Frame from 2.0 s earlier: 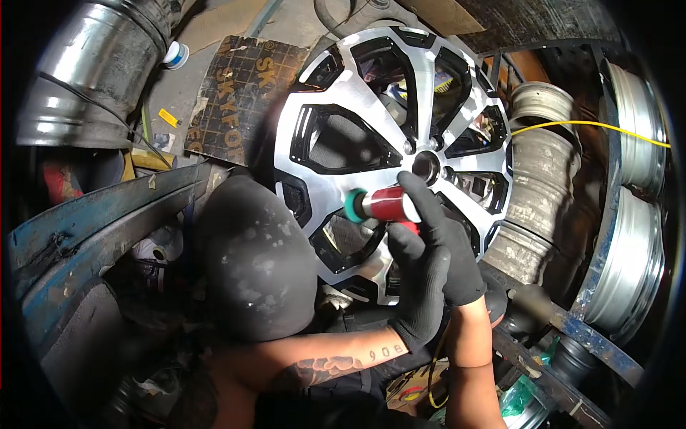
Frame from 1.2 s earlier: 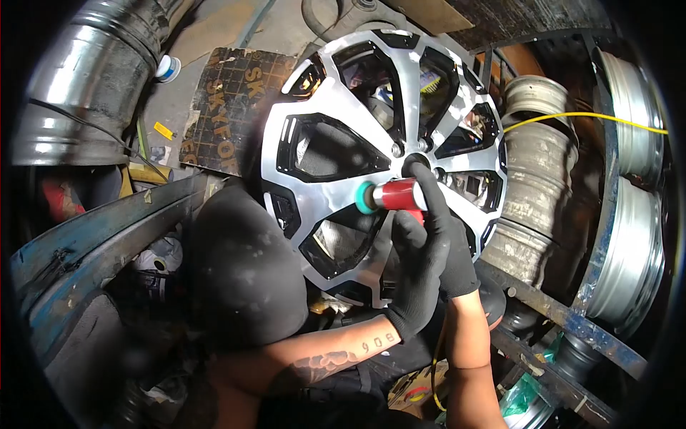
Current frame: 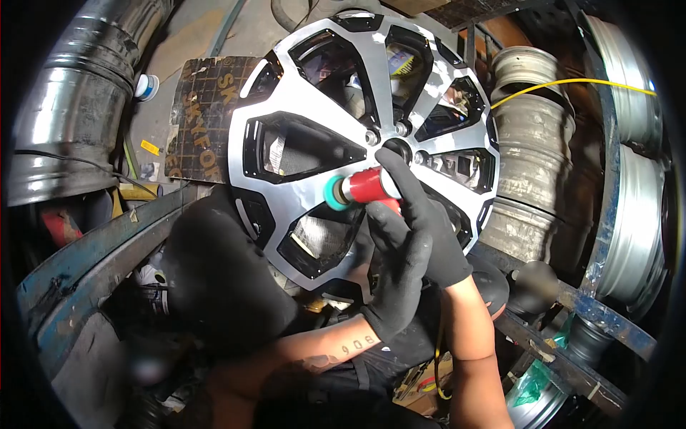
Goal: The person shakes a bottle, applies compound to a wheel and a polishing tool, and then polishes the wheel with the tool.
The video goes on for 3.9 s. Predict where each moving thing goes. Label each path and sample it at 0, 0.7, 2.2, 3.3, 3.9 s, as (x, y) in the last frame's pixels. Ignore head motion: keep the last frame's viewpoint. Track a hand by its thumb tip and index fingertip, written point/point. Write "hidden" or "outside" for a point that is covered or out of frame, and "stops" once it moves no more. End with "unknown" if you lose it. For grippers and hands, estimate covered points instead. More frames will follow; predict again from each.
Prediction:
red pneumatic polisher with teal pad: (368, 187) (376, 194) (357, 199) (349, 201) (360, 191)
left hand: (426, 238)/(394, 207) (401, 282)/(387, 284) (404, 280)/(399, 264) (424, 274)/(423, 258) (426, 266)/(422, 245)
right hand: (376, 211)/(387, 152) (383, 225)/(394, 159) (368, 230)/(375, 162) (368, 235)/(365, 171) (374, 220)/(374, 157)

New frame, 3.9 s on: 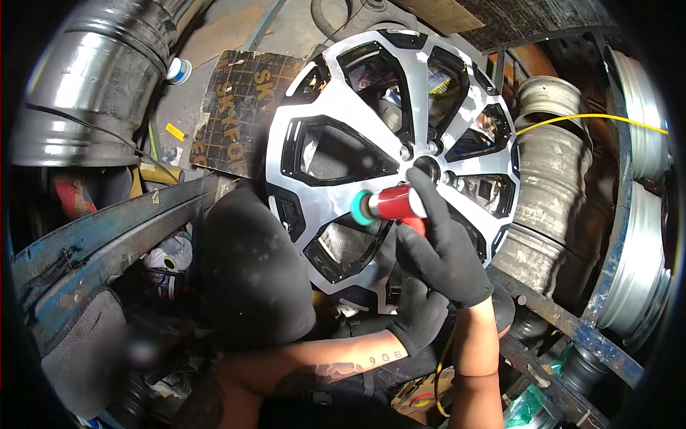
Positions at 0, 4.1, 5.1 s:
right hand: (408, 233)/(413, 174) (403, 230)/(441, 166) (423, 213)/(410, 182)

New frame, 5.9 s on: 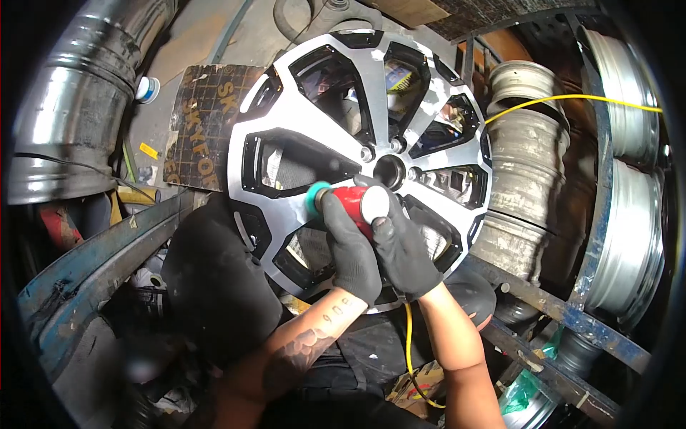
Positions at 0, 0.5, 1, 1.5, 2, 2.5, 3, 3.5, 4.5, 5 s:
red pneumatic polisher with teal pad: (353, 203) (354, 210) (349, 207) (379, 193) (385, 177) (381, 185) (380, 187) (350, 197) (355, 200) (357, 202)
left hand: (322, 195)/(357, 192) (328, 198)/(366, 193) (320, 196)/(356, 192) (352, 182)/(389, 187) (396, 185)/(403, 187) (425, 212)/(394, 183) (424, 211)/(399, 188) (402, 227)/(374, 196) (402, 239)/(393, 212) (408, 236)/(391, 210)
right hand: (377, 215)/(365, 184) (377, 223)/(367, 188) (373, 223)/(362, 184) (403, 201)/(388, 181) (415, 184)/(395, 175) (411, 186)/(394, 178) (414, 187)/(396, 177) (358, 209)/(352, 177) (373, 218)/(366, 189) (377, 215)/(367, 184)

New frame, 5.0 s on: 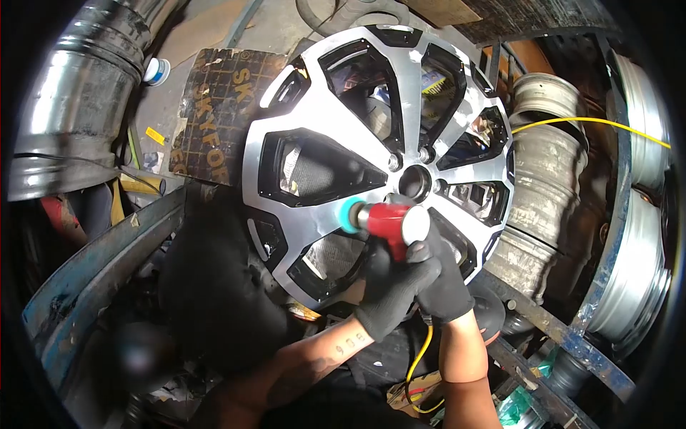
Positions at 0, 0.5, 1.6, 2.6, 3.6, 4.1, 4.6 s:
red pneumatic polisher with teal pad: (386, 221) (404, 209) (431, 245) (402, 211) (409, 212) (411, 208) (405, 220)
left hand: (435, 261)/(419, 231) (447, 251)/(432, 220) (403, 218)/(438, 233) (436, 243)/(432, 236) (446, 238)/(446, 234) (449, 234)/(446, 241) (446, 246)/(444, 248)
right hand: (410, 242)/(398, 201) (424, 228)/(414, 199) (414, 289)/(414, 239) (394, 246)/(401, 226) (400, 242)/(404, 227) (404, 243)/(409, 232) (400, 245)/(404, 238)

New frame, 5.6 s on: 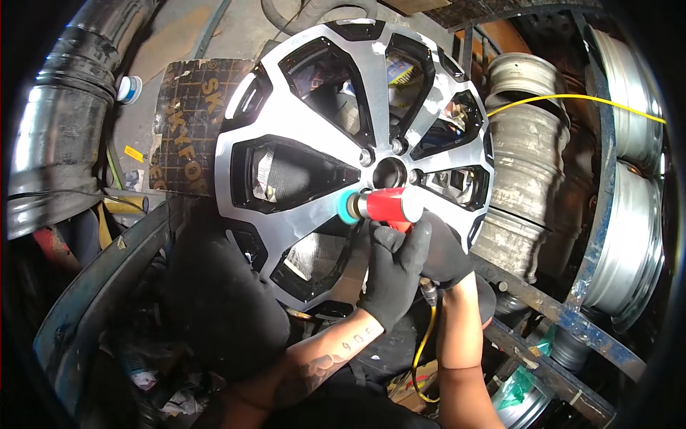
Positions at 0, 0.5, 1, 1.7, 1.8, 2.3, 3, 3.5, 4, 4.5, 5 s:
red pneumatic polisher with teal pad: (385, 206) (375, 209) (365, 211) (352, 218) (357, 207) (369, 209) (372, 210) (343, 215) (350, 208) (360, 217) (387, 198)
left hand: (422, 224)/(419, 216) (407, 227)/(410, 224) (399, 230)/(396, 218) (391, 234)/(387, 222) (386, 234)/(382, 218) (389, 236)/(382, 214) (393, 238)/(395, 218) (382, 235)/(382, 218) (382, 227)/(374, 208) (395, 233)/(395, 220) (426, 223)/(420, 220)
right hand: (379, 229)/(383, 216) (367, 236)/(375, 221) (374, 241)/(369, 222) (367, 246)/(363, 222) (375, 244)/(371, 221) (353, 244)/(364, 224) (361, 244)/(370, 225) (354, 244)/(357, 227) (349, 240)/(358, 222) (362, 245)/(369, 232) (385, 233)/(394, 231)

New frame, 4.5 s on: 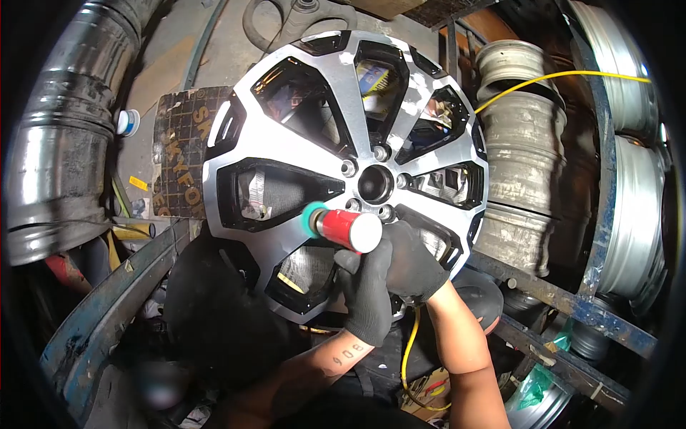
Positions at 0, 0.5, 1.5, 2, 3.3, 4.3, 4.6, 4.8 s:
red pneumatic polisher with teal pad: (342, 227) (367, 206) (325, 226) (348, 223) (321, 255) (330, 252) (372, 211) (370, 201)
left hand: (378, 240)/(380, 227) (406, 227)/(404, 225) (357, 249)/(361, 239) (373, 253)/(372, 246) (361, 282)/(362, 263) (353, 279)/(367, 264) (398, 248)/(392, 230) (398, 234)/(388, 221)
right hand: (345, 255)/(354, 241) (368, 241)/(381, 238) (326, 260)/(330, 242) (339, 260)/(346, 243) (341, 285)/(338, 268) (351, 280)/(355, 268) (363, 239)/(367, 231) (358, 229)/(368, 227)

